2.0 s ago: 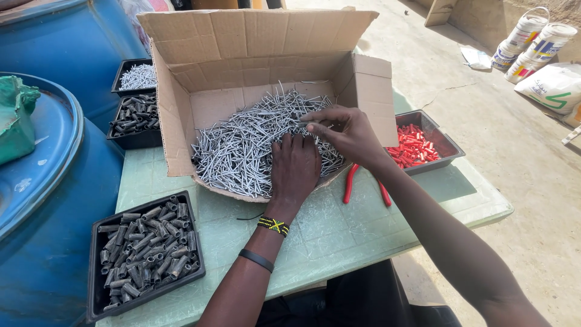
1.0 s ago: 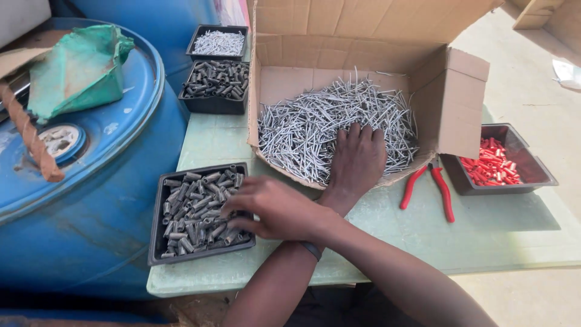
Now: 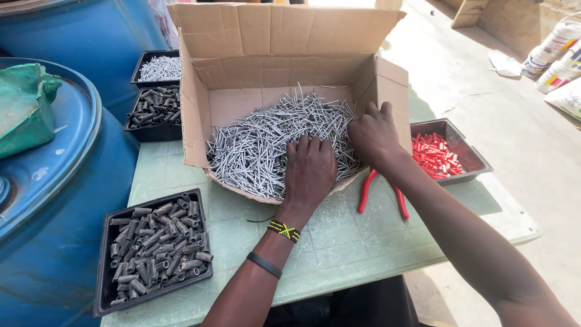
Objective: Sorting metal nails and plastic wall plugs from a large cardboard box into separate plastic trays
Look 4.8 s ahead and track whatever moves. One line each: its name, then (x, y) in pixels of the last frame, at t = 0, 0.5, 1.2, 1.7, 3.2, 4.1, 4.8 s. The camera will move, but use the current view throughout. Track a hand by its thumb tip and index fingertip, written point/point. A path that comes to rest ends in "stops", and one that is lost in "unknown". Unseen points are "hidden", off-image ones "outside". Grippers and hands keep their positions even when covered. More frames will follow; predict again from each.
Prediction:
right hand: (361, 138)/(360, 139) (361, 138)/(359, 140) (352, 143)/(351, 135) (355, 141)/(352, 137) (366, 131)/(362, 127) (365, 145)/(366, 146) (362, 151)/(364, 146)

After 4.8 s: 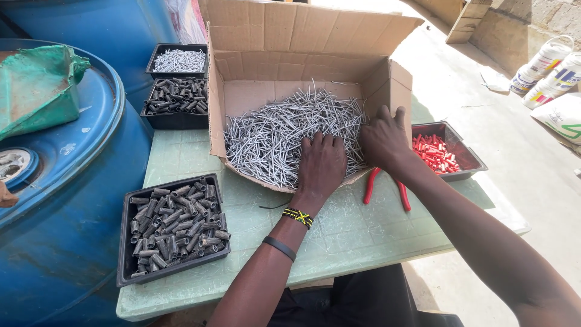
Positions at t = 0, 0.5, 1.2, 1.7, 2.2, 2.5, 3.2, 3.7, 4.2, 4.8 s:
dark plastic wall plug: hidden (352, 111) (185, 216) hidden hidden hidden hidden hidden hidden hidden
right hand: (369, 148)/(370, 143) (352, 111)/(357, 113) (185, 219)/(188, 212) (284, 128)/(293, 131) (362, 137)/(368, 126) (354, 130)/(353, 131) (352, 124)/(348, 110) (356, 108)/(344, 92) (351, 114)/(346, 105) (359, 97)/(355, 79)

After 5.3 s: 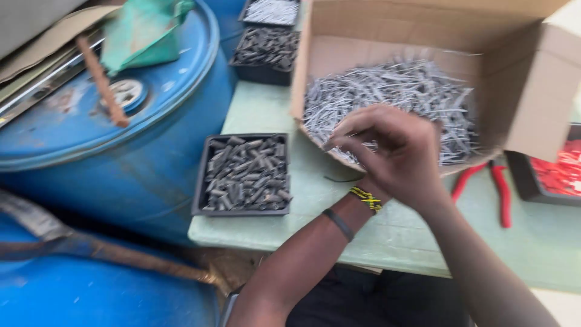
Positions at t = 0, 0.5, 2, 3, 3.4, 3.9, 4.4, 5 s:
dark plastic wall plug: (328, 145) (247, 174) hidden hidden hidden hidden hidden hidden
dark plastic wall plug: hidden hidden hidden hidden hidden hidden (470, 98) (262, 150)
left hand: (427, 133)/(425, 136) (431, 137)/(427, 139) (439, 136)/(432, 138) (440, 141)/(461, 144) (439, 142)/(451, 145) (432, 143)/(443, 144) (443, 142)/(452, 139) (430, 134)/(441, 142)
right hand: (330, 144)/(335, 138) (252, 176)/(250, 174) (466, 136)/(465, 116) (483, 99)/(495, 72) (482, 132)/(469, 132) (459, 152)/(465, 152) (469, 111)/(476, 89) (267, 156)/(258, 146)

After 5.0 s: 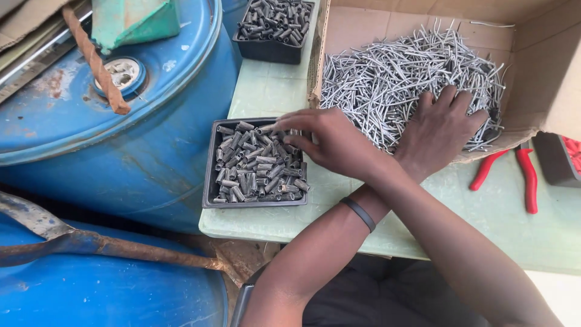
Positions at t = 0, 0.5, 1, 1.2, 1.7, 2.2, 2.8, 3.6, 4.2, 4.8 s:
left hand: (458, 114)/(470, 123) (457, 114)/(468, 124) (471, 125)/(478, 119) (467, 118)/(474, 122) (463, 119)/(474, 128) (465, 117)/(473, 127) (468, 129)/(471, 135) (468, 129)/(471, 133) (469, 130)/(469, 133) (470, 124)/(478, 125)
right hand: (284, 141)/(274, 131) (272, 145)/(248, 126) (515, 104)/(508, 99) (500, 140)/(502, 141) (505, 137)/(501, 124) (497, 138)/(497, 116) (485, 142)/(494, 108) (503, 117)/(489, 107) (482, 128)/(488, 120) (509, 99)/(523, 67)

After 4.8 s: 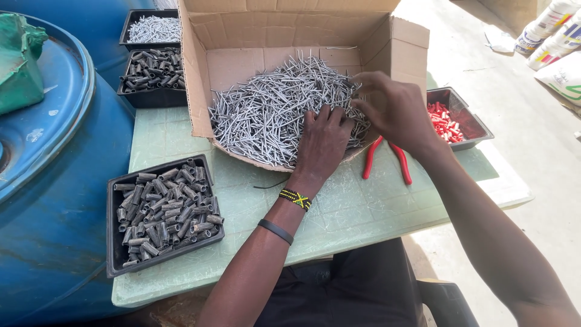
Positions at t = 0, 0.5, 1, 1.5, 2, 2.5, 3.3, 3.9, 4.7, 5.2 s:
dark plastic wall plug: (352, 94) (228, 202) (127, 228) hidden hidden hidden hidden hidden hidden hidden
left hand: (342, 128)/(347, 128) (343, 125)/(345, 131) (337, 128)/(338, 136) (340, 130)/(347, 128) (339, 125)/(343, 132) (339, 127)/(345, 129) (340, 128)/(343, 132) (341, 127)/(342, 134) (340, 129)/(340, 134) (343, 130)/(345, 134)
right hand: (355, 105)/(354, 80) (231, 202)/(226, 203) (133, 231)/(125, 225) (282, 119)/(273, 113) (351, 83)/(340, 74) (360, 67)/(344, 64) (363, 106)/(365, 111) (348, 85)/(345, 86) (140, 196)/(132, 193) (353, 118)/(360, 118)

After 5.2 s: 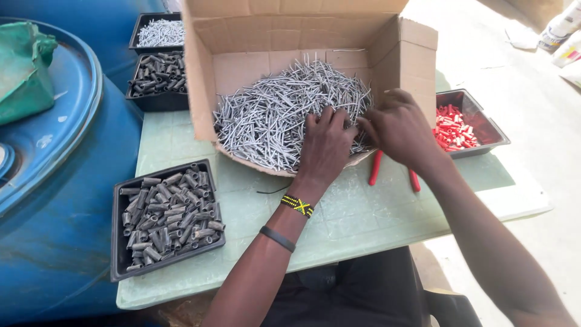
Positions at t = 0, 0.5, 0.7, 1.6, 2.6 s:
left hand: (348, 133)/(350, 136) (363, 139)/(362, 137) (360, 142)/(357, 142) (353, 134)/(355, 138) (352, 130)/(350, 122)
right hand: (358, 120)/(366, 120) (376, 145)/(368, 120) (369, 144)/(366, 123) (354, 112)/(353, 104) (348, 87)/(343, 80)

